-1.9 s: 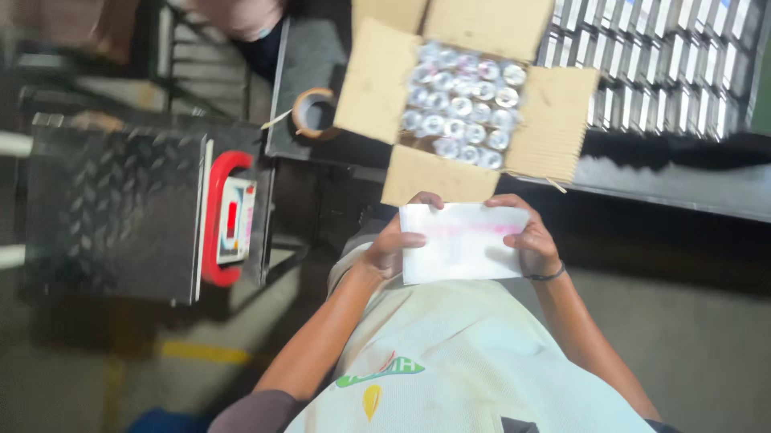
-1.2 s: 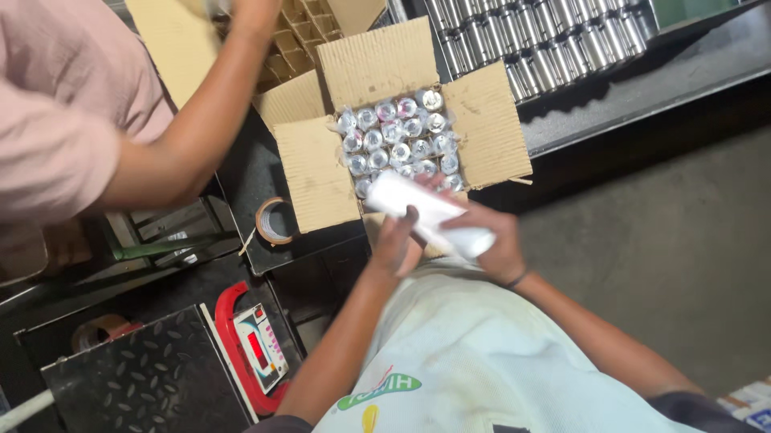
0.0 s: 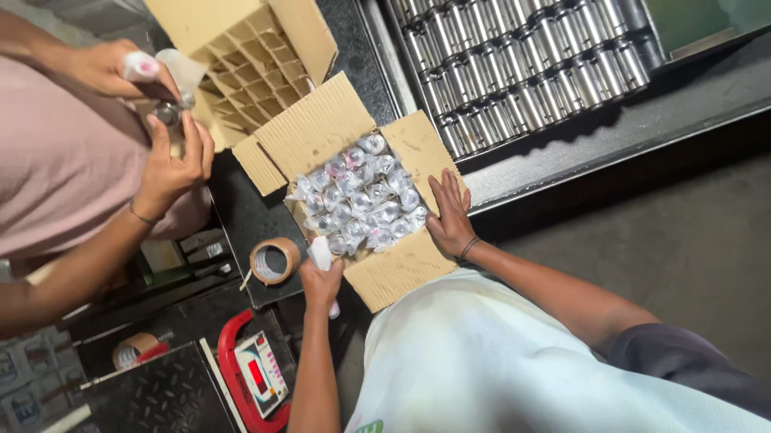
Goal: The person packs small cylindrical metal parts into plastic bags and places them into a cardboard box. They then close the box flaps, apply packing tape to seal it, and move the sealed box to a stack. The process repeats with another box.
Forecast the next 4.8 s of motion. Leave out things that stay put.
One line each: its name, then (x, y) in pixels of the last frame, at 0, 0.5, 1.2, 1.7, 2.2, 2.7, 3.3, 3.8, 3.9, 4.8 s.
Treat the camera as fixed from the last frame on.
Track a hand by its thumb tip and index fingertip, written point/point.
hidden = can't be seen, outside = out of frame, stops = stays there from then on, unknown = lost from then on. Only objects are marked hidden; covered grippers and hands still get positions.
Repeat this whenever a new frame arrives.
bundle of plastic bags: (323, 261) (306, 237) (331, 249) (403, 224) (418, 195) (428, 223) (413, 212) (352, 304) (353, 307) (341, 289)
cardboard box with dividers: (359, 198) (351, 181) (373, 195) (369, 205) stops
clear plastic bag: hidden hidden hidden (456, 191) (493, 229) (468, 234) (405, 197) (366, 252) (353, 258) (351, 261)
steel cylinder part: hidden hidden hidden hidden hidden hidden (470, 205) (374, 254) (360, 258) (351, 261)
left hand: (340, 258)/(332, 255) (327, 233)/(321, 232) (351, 240)/(336, 219) (394, 206)/(404, 198) (443, 194)/(434, 196) (453, 211)/(436, 208) (431, 212)/(419, 197) (329, 277)/(341, 284) (336, 280)/(341, 287) (338, 266)/(338, 253)
right hand: (430, 216)/(434, 177) (410, 201)/(416, 156) (437, 218)/(439, 175) (472, 172)/(470, 178) (487, 202)/(495, 210) (470, 209)/(454, 181) (499, 198)/(489, 200) (391, 259)/(391, 226) (379, 264)/(370, 243) (360, 240)/(368, 225)

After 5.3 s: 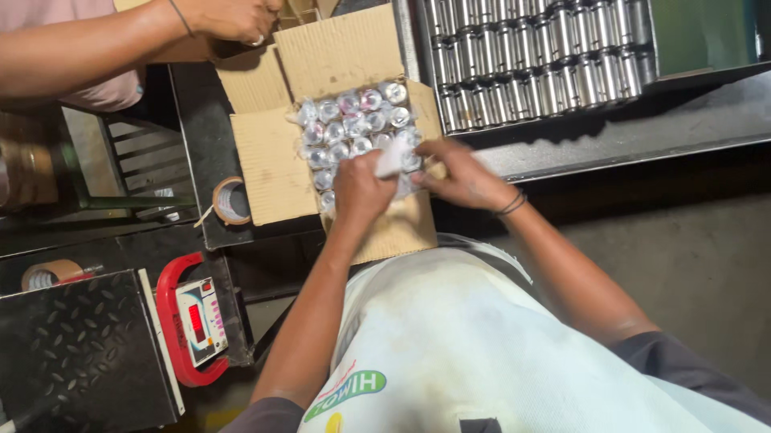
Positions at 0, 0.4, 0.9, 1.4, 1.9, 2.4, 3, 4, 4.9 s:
bundle of plastic bags: (390, 160) (363, 168) (417, 184) (309, 252) (325, 234) (300, 232) (253, 193) (314, 236) (321, 240)
cardboard box with dividers: (358, 144) (358, 144) (358, 144) (358, 144) (360, 152) (358, 180) (341, 197) (357, 187) (356, 195)
brown packing tape roll: (233, 201) (233, 201) (233, 201) (233, 201) (233, 201) (233, 201) hidden (233, 201) (362, 193)
clear plastic bag: (410, 168) (399, 183) (362, 170) (361, 193) (366, 192) hidden hidden hidden hidden
steel cylinder part: hidden (553, 91) (389, 167) (362, 196) (366, 192) hidden hidden hidden hidden
left hand: (396, 167)/(391, 161) (381, 168)/(370, 175) (426, 180)/(424, 165) (310, 219)/(317, 231) (347, 241)/(332, 224) (325, 221)/(313, 224) (280, 193)/(262, 175) (365, 206)/(352, 190) (371, 216)/(366, 212)
right hand: (413, 181)/(415, 154) (525, 112)/(559, 93) (438, 189)/(431, 172) (368, 206)/(367, 190) (411, 164)/(415, 166) (420, 211)/(435, 204) (353, 259)/(361, 204) (256, 211)/(249, 192) (359, 190)/(350, 171)

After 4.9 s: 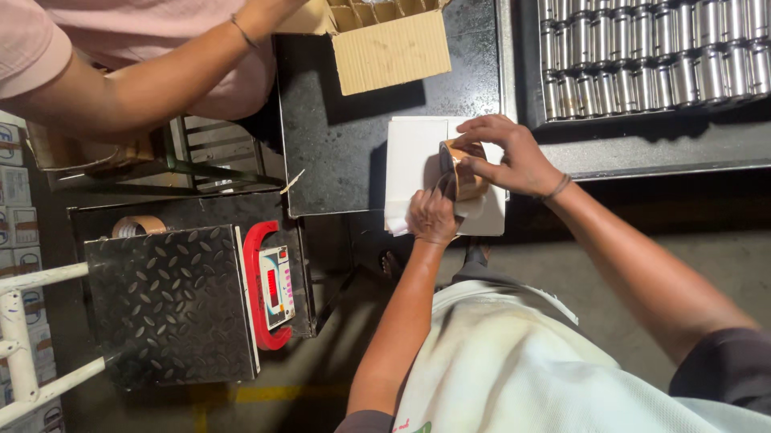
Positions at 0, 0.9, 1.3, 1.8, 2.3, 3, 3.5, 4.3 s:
bundle of plastic bags: (401, 219) (445, 211) (435, 235) (425, 260) (365, 310) (421, 241) (317, 333) (210, 396)
cardboard box with dividers: (446, 176) (447, 183) (442, 180) (444, 174) (444, 174) (468, 178) (268, 266) (200, 281)
brown packing tape roll: (464, 170) (448, 163) (423, 195) (395, 230) (370, 262) (321, 190) stops
left hand: (455, 199)/(450, 195) (469, 201)/(427, 193) (442, 231)/(423, 234) (445, 250)/(441, 246) (378, 285)/(376, 288) (431, 237)/(435, 244) (317, 321)/(313, 314) (195, 378)/(190, 371)
right hand: (466, 165)/(460, 145) (387, 111)/(402, 112) (387, 129)/(401, 118) (432, 228)/(430, 237) (366, 265)/(373, 255) (496, 107)/(478, 115) (209, 180)/(218, 199) (165, 198)/(169, 207)

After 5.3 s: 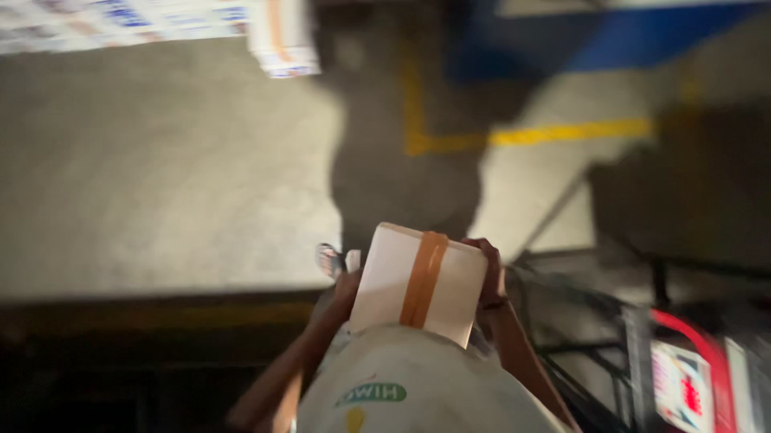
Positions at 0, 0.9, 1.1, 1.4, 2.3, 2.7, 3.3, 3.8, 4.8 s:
bundle of plastic bags: (353, 262) (234, 233) (240, 153) (248, 57) (453, 228) (517, 204) (547, 320) (563, 384) outside
cardboard box with dividers: (419, 286) (191, 146) (168, 76) (203, 59) (182, 56) hidden hidden hidden hidden
left hand: (373, 266)/(372, 269) (232, 218)/(243, 212) (236, 148)/(246, 148) (243, 53)/(244, 53) (439, 219)/(432, 219) (496, 222)/(498, 215) (536, 331)/(530, 331) (556, 394)/(553, 394) outside
right hand: (485, 244)/(464, 239) (195, 125)/(196, 131) (167, 67)/(165, 73) unknown

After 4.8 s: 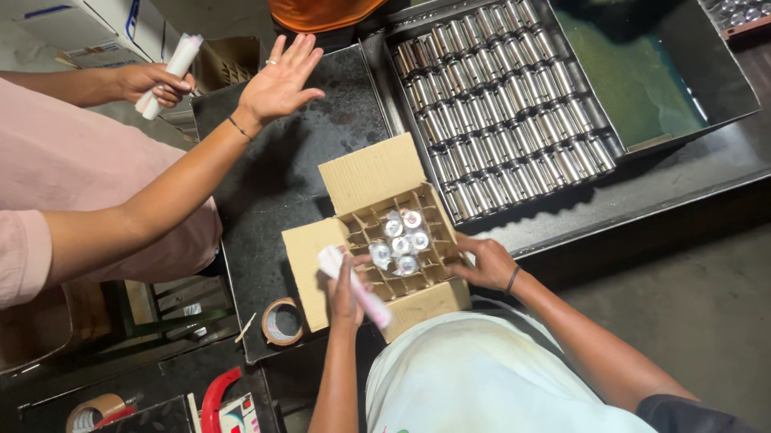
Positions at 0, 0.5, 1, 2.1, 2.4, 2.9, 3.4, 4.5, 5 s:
bundle of plastic bags: (354, 286) (409, 280) (461, 267) (407, 291) (402, 322) (384, 323) (418, 305) (435, 258) (368, 351)
clear plastic bag: hidden (457, 242) (492, 268) (454, 294) (415, 307) (409, 293) hidden (378, 297) (378, 297)
steel cylinder part: hidden hidden hidden (452, 283) (413, 302) (409, 293) hidden (378, 297) (378, 297)
clear plastic bag: hidden hidden hidden hidden hidden hidden hidden (448, 240) (388, 302)
steel cylinder part: hidden hidden hidden hidden hidden hidden hidden (492, 249) (392, 299)
left hand: (353, 258)/(351, 248) (403, 252)/(412, 249) (471, 242)/(469, 241) (420, 268)/(423, 264) (386, 286)/(391, 290) (391, 298)/(376, 282) (404, 282)/(406, 266) (451, 260)/(445, 246) (354, 313)/(362, 319)
right hand: (451, 271)/(451, 255) (456, 220)/(458, 227) (485, 255)/(471, 229) (467, 284)/(450, 267) (433, 292)/(405, 294) (429, 305)/(425, 271) (424, 277)/(428, 273) (519, 241)/(509, 252) (408, 299)/(391, 284)

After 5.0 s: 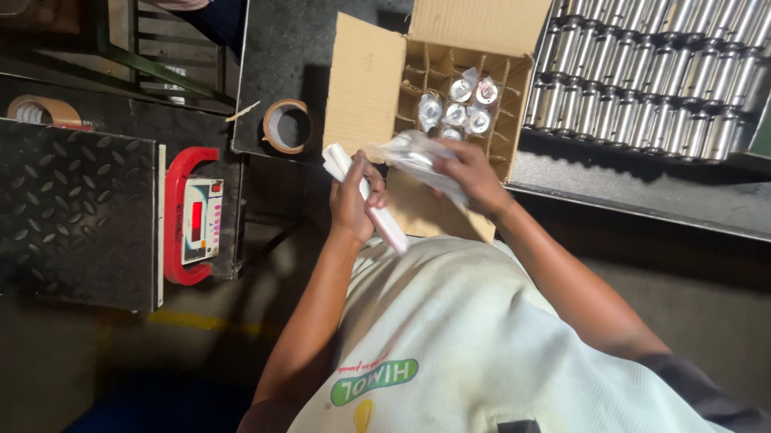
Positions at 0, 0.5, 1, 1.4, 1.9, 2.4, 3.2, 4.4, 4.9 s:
bundle of plastic bags: (365, 200) (411, 174) (505, 144) (496, 140) (443, 168) (370, 191) (436, 165) (481, 153) (400, 180)
clear plastic bag: (416, 162) (425, 158) (435, 154) (435, 154) hidden hidden hidden hidden hidden
clear plastic bag: hidden hidden (534, 174) (526, 158) (479, 165) (397, 123) (406, 127) stops
steel cylinder part: hidden hidden hidden (674, 132) (482, 158) (451, 146) (406, 127) stops
clear plastic bag: hidden hidden hidden hidden hidden hidden (499, 166) (501, 137) (448, 183)
steel cylinder part: hidden hidden hidden hidden hidden hidden hidden (509, 156) (446, 181)
left hand: (370, 156)/(374, 167) (412, 153)/(419, 140) (517, 161)/(505, 159) (515, 149)/(502, 151) (462, 148)/(466, 149) (376, 153)/(377, 160) (470, 150)/(459, 143) (487, 166)/(496, 150) (417, 151)/(419, 158)
right hand: (431, 173)/(421, 149) (439, 163)/(440, 152) (543, 171)/(565, 136) (670, 138)/(663, 150) (503, 146)/(480, 138) (399, 125)/(402, 109) (514, 144)/(515, 145) (545, 155)/(521, 170) (449, 160)/(435, 158)

